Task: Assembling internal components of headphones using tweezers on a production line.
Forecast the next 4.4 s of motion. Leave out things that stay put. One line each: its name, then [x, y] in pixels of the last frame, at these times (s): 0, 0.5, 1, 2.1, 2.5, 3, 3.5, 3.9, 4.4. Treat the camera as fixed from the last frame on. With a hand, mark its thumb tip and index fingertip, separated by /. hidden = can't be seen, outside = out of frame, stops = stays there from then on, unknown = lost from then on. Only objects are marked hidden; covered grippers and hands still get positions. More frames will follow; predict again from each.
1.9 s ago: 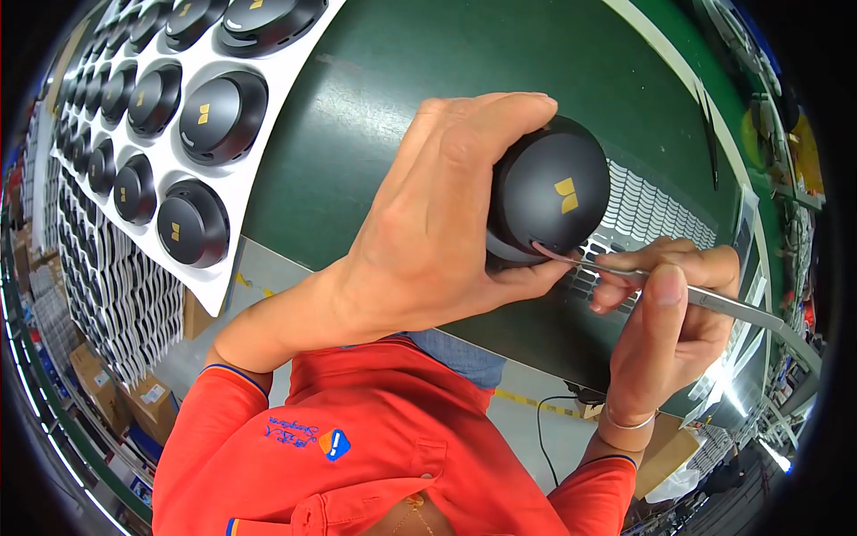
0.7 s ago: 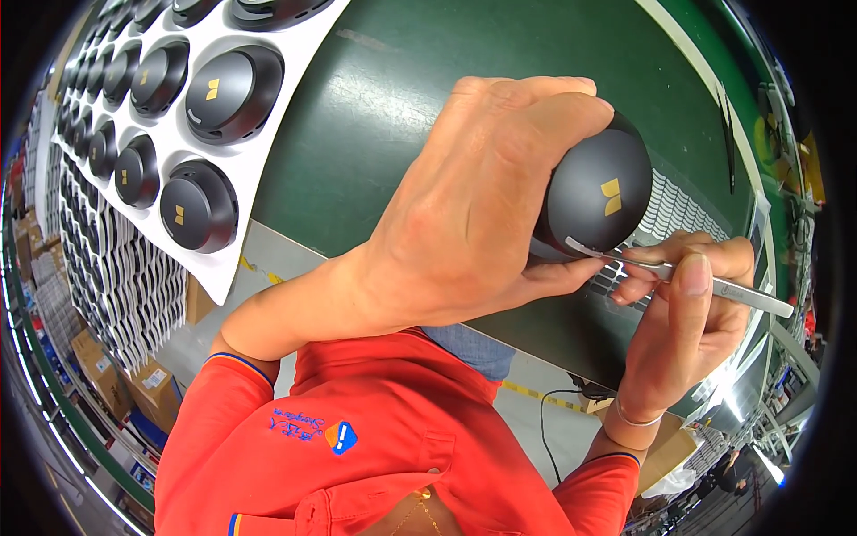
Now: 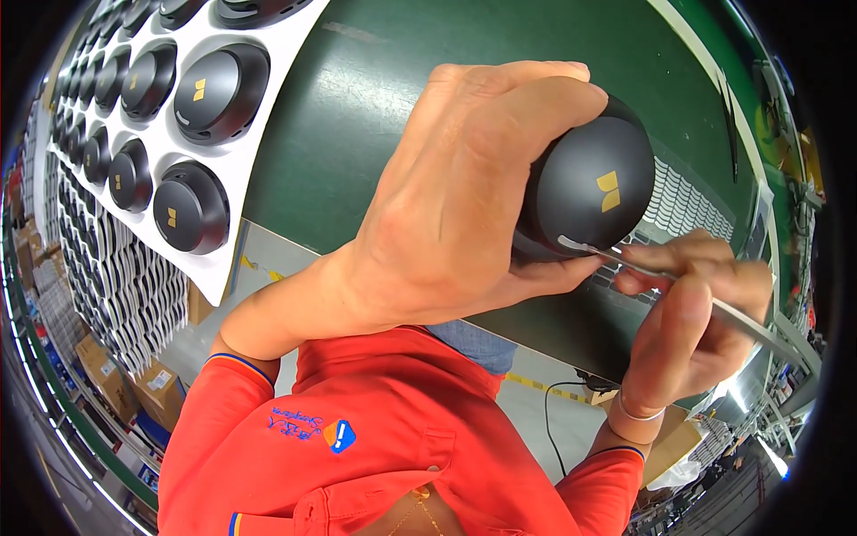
black headphone earcup shell with gold logo: [589, 180] [583, 190] [580, 194] [573, 204] [579, 220] [582, 224] [574, 223] [568, 219] [566, 219]
silver metal tweezers: [699, 297] [635, 369] [646, 372] [639, 382] [662, 368] [669, 353] [656, 317] [685, 317] [683, 315]
small curved gray adhesive strip: [574, 244] [570, 253] [569, 264] [558, 269] [564, 286] [565, 287] [558, 282] stops
left hand: [563, 235]/[589, 97] [577, 242]/[578, 95] [576, 250]/[573, 99] [571, 263]/[564, 112] [567, 290]/[578, 122] [576, 272]/[585, 134] [565, 264]/[579, 131] [557, 262]/[564, 116] [552, 260]/[568, 121]
right hand: [696, 291]/[695, 263] [579, 380]/[660, 384] [590, 409]/[672, 386] [588, 403]/[659, 385] [624, 423]/[670, 363] [641, 391]/[673, 338] [664, 353]/[670, 310] [704, 342]/[692, 298] [691, 340]/[686, 297]

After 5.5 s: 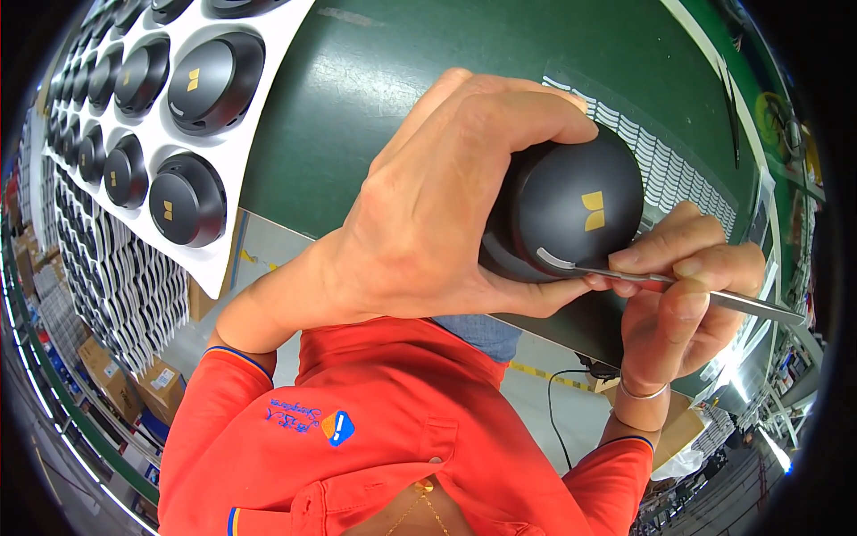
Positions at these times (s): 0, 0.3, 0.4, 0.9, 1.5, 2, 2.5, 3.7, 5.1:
black headphone earcup shell with gold logo: [566, 204] [565, 204] [566, 197] [556, 192] [493, 283] [513, 284] [508, 283] [558, 222] [601, 304]
silver metal tweezers: [694, 289] [691, 290] [690, 275] [721, 279] [668, 186] [674, 182] [660, 178] [762, 302] [711, 332]
small curved gray adhesive strip: [554, 260] [551, 263] [551, 258] [538, 250] hidden hidden hidden [475, 272] hidden
left hand: [557, 254]/[569, 104] [570, 247]/[575, 122] [558, 257]/[573, 101] [548, 241]/[556, 102] [474, 318]/[519, 247] [496, 317]/[545, 246] [495, 321]/[543, 245] [526, 317]/[541, 62] [607, 314]/[586, 108]
right hand: [697, 302]/[683, 273] [696, 304]/[680, 271] [707, 304]/[684, 270] [760, 286]/[720, 253] [635, 179]/[639, 167] [624, 178]/[632, 164] [614, 178]/[625, 163] [741, 272]/[753, 254] [695, 346]/[715, 309]

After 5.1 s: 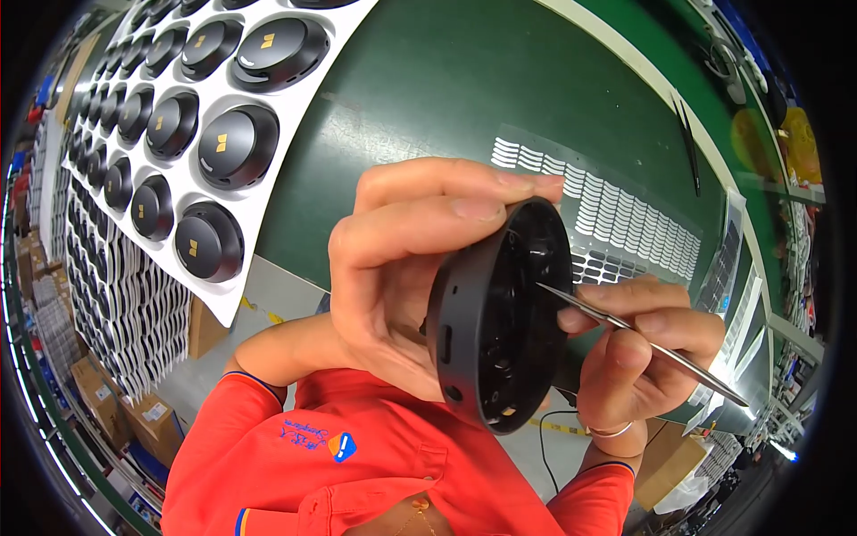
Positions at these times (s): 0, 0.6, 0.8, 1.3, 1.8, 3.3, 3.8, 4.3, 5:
black headphone earcup shell with gold logo: [501, 316] [507, 324] [507, 325] [511, 329] [509, 329] [472, 395] outside [136, 16] [142, 15]
silver metal tweezers: [643, 340] [642, 332] [645, 332] [648, 338] [606, 370] [604, 399] [693, 359] hidden hidden
left hand: [524, 329]/[466, 186] [508, 329]/[467, 228] [505, 323]/[480, 228] [496, 322]/[492, 246] [481, 317]/[484, 232] [452, 426]/[452, 350] unknown
right hand: [623, 353]/[648, 321] [595, 323]/[639, 303] [595, 320]/[640, 302] [617, 326]/[637, 306] [569, 360]/[616, 345] [544, 452]/[524, 378] [698, 336]/[690, 270] [715, 316]/[705, 257] [732, 302]/[713, 246]

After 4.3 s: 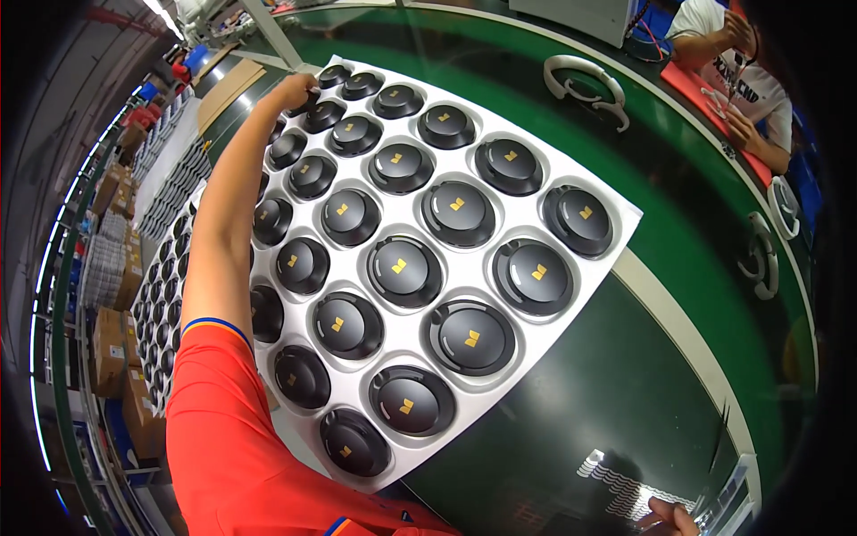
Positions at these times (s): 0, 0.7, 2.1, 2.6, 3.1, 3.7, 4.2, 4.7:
black headphone earcup shell with gold logo: [333, 76] [335, 75] [508, 490] [489, 491] [550, 527] [555, 523] [558, 518] [584, 465]
silver metal tweezers: hidden hidden [662, 501] [646, 474] [637, 466] [636, 459] [643, 475] outside
small curved gray adhesive strip: hidden hidden hidden hidden hidden [579, 443] [587, 458] [572, 531]
left hand: [309, 96]/[319, 85] [338, 65]/[316, 60] [493, 517]/[516, 469] [473, 515]/[518, 471] outside/[567, 497] [548, 522]/[573, 486] [538, 529]/[574, 494] [565, 497]/[584, 459]
right hand: outside/[683, 508] outside/[692, 500] [683, 498]/[664, 467] [649, 466]/[636, 459] [624, 453]/[624, 452] [627, 446]/[623, 448] [639, 466]/[636, 462] outside/[641, 533]

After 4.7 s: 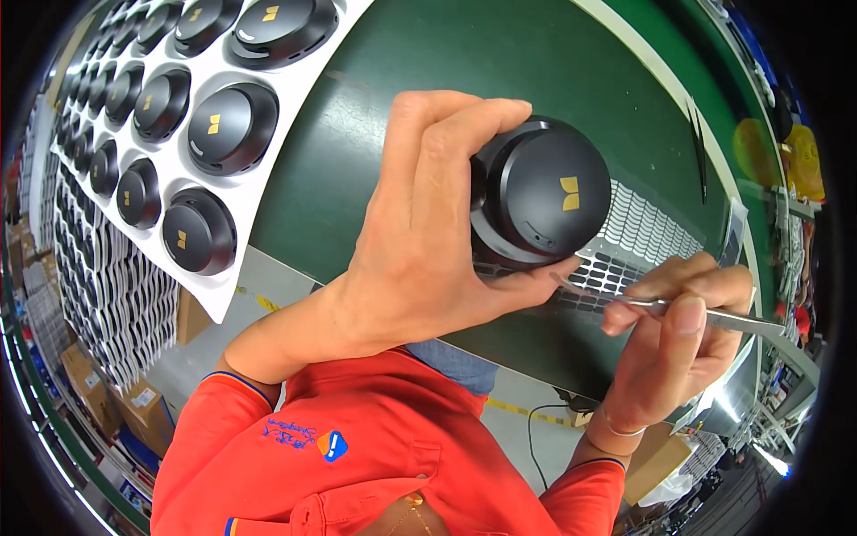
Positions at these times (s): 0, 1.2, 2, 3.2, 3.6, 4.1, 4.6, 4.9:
black headphone earcup shell with gold logo: [542, 193] [556, 208] [555, 212] [536, 212] [538, 216] [527, 216] [481, 327] [483, 327]
silver metal tweezers: [690, 312] [675, 301] [672, 330] [600, 395] [635, 368] [705, 301] [624, 228] [618, 231]
small curved gray adhesive strip: [568, 284] [550, 272] [544, 280] [520, 286] [522, 279] [514, 259] [458, 363] [458, 365]
left hand: [530, 234]/[524, 100] [512, 225]/[535, 115] [518, 226]/[526, 123] [529, 238]/[506, 114] [522, 234]/[513, 123] [513, 254]/[504, 131] [467, 365]/[507, 269] [469, 370]/[510, 266]
right hand: [689, 299]/[691, 281] [678, 281]/[668, 272] [675, 326]/[680, 294] [553, 411]/[613, 397] [601, 380]/[641, 353] [723, 305]/[706, 278] [593, 227]/[601, 213] [569, 237]/[583, 219]

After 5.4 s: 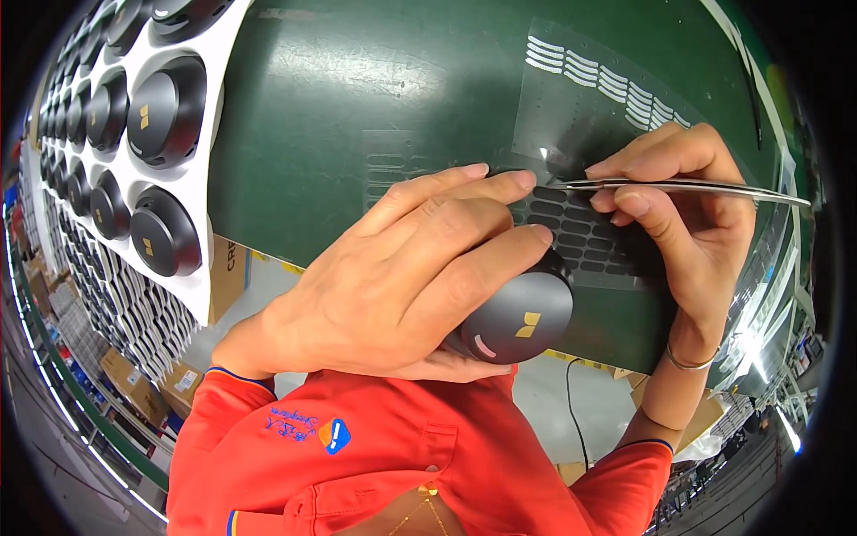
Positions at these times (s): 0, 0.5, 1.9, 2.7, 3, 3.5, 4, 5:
black headphone earcup shell with gold logo: [514, 308] [515, 301] [561, 334] [550, 388] [553, 397] [556, 386] [556, 388] [548, 409]
silver metal tweezers: [683, 185] [679, 181] [761, 350] [744, 340] [747, 350] [743, 363] [737, 378] [691, 437]
left hand: [501, 353]/[546, 235] [500, 340]/[547, 231] [633, 312]/[559, 11] [634, 319]/[545, 100] [640, 311]/[558, 103] [625, 351]/[564, 140] [635, 357]/[597, 161] [615, 413]/[612, 193]
right hand: [625, 192]/[641, 168] [624, 183]/[635, 164] [767, 344]/[757, 302] [731, 325]/[743, 294] [725, 315]/[742, 297] [720, 330]/[741, 305] [716, 355]/[734, 320] [616, 451]/[705, 410]

